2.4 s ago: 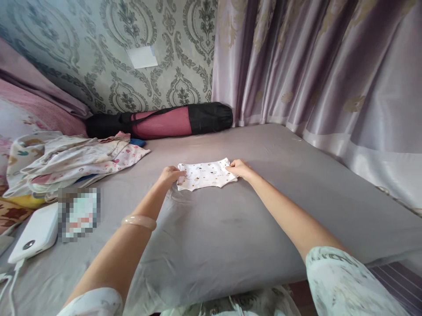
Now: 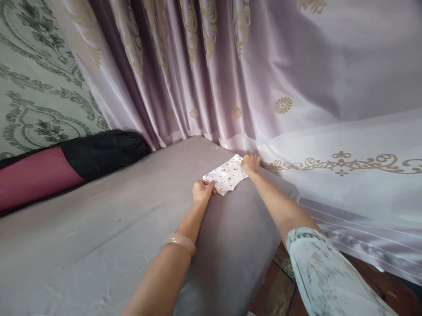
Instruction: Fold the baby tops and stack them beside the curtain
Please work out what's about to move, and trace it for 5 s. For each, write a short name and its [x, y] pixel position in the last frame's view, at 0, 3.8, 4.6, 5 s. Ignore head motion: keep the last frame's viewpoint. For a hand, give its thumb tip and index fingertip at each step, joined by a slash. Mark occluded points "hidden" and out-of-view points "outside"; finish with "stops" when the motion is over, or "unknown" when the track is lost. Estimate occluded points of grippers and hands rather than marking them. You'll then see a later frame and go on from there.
folded white baby top with dark prints: [226, 175] [181, 209] stops
right hand: [246, 160]/[244, 158] [162, 225]/[164, 214] outside/[23, 225] [115, 219]/[111, 221]

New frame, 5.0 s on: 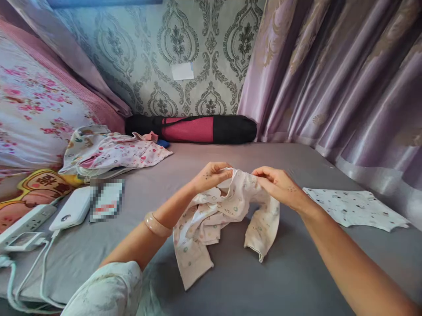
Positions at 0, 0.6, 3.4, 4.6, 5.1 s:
cream long-sleeved baby top with pastel prints: [221, 209] [222, 207] [223, 136] [213, 186] [217, 216]
right hand: [254, 178]/[248, 177] [245, 174]/[244, 174] [258, 104]/[256, 110] [269, 131]/[271, 135] [239, 174]/[242, 178]

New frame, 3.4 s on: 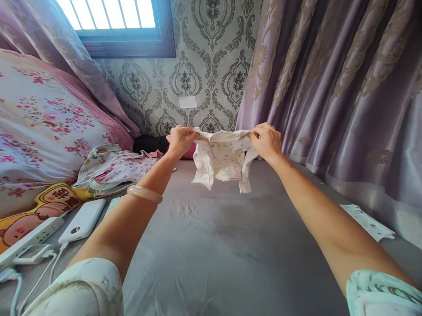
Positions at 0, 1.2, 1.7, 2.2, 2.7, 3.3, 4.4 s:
cream long-sleeved baby top with pastel prints: [223, 156] [217, 192] [218, 231] [216, 219] [215, 207] stops
left hand: [197, 133]/[196, 135] [188, 144]/[185, 147] [198, 188]/[198, 191] [199, 182]/[197, 183] [200, 175]/[198, 177] [216, 183]/[213, 177] [237, 185]/[239, 182]
right hand: [249, 132]/[248, 136] [256, 153]/[259, 156] [237, 189]/[240, 193] [232, 184]/[236, 185] [231, 178]/[233, 178] [221, 183]/[223, 177] [263, 206]/[265, 207]

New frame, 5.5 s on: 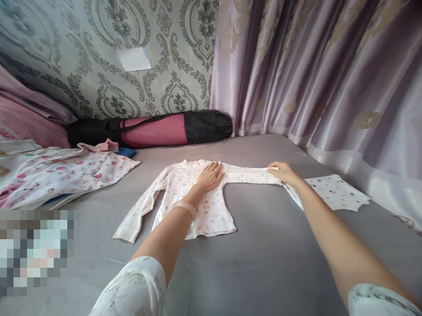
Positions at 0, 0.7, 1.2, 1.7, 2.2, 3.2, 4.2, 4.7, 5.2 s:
left hand: [224, 173]/[222, 165] [224, 174]/[223, 166] [234, 191]/[230, 185] [236, 231]/[229, 230] [227, 225]/[229, 232] [162, 208]/[166, 210] [103, 181]/[102, 182] [109, 182]/[113, 179] [158, 188]/[155, 193]
right hand: [269, 169]/[269, 169] [227, 174]/[225, 167] [238, 174]/[234, 169] [225, 184]/[221, 185] [229, 180]/[221, 183] [208, 194]/[210, 180] [169, 176]/[168, 171] [161, 177]/[166, 168] [142, 234]/[148, 231]

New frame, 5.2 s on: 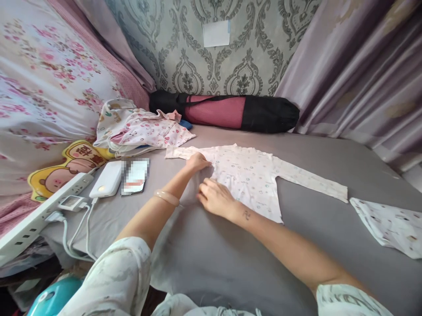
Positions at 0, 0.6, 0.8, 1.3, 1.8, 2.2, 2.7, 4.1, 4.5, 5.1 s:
left hand: [211, 163]/[206, 166] [214, 166]/[210, 163] [211, 163]/[210, 161] [232, 178]/[231, 171] [235, 201]/[236, 179] [232, 211]/[235, 197] [252, 216]/[245, 215] [226, 201]/[226, 184] [239, 168]/[239, 163] [240, 153]/[237, 149]
right hand: [199, 194]/[201, 193] [208, 202]/[204, 197] [207, 196]/[204, 195] [239, 180]/[237, 173] [246, 199]/[244, 183] [278, 225]/[268, 212] [287, 222]/[274, 219] [260, 202]/[262, 188] [242, 174]/[244, 165] [248, 155]/[253, 150]

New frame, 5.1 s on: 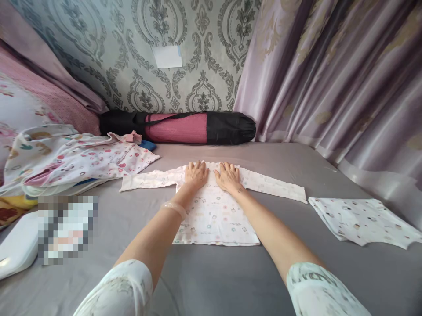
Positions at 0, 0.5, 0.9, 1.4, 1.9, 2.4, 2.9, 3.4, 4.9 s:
cream long-sleeved baby top with pastel prints: [214, 203] [214, 203] [214, 203] [214, 203] [214, 205] [217, 205] [224, 205] [226, 205] [216, 202]
left hand: [208, 169]/[205, 165] [202, 181]/[197, 171] [201, 186]/[193, 175] [200, 186]/[193, 175] unknown
right hand: [216, 171]/[221, 164] [229, 173]/[234, 165] [235, 179]/[240, 170] [286, 183]/[282, 185] [286, 184]/[291, 185] [282, 159]/[284, 161] [303, 161]/[301, 165] [294, 151]/[292, 157] [248, 162]/[243, 159]

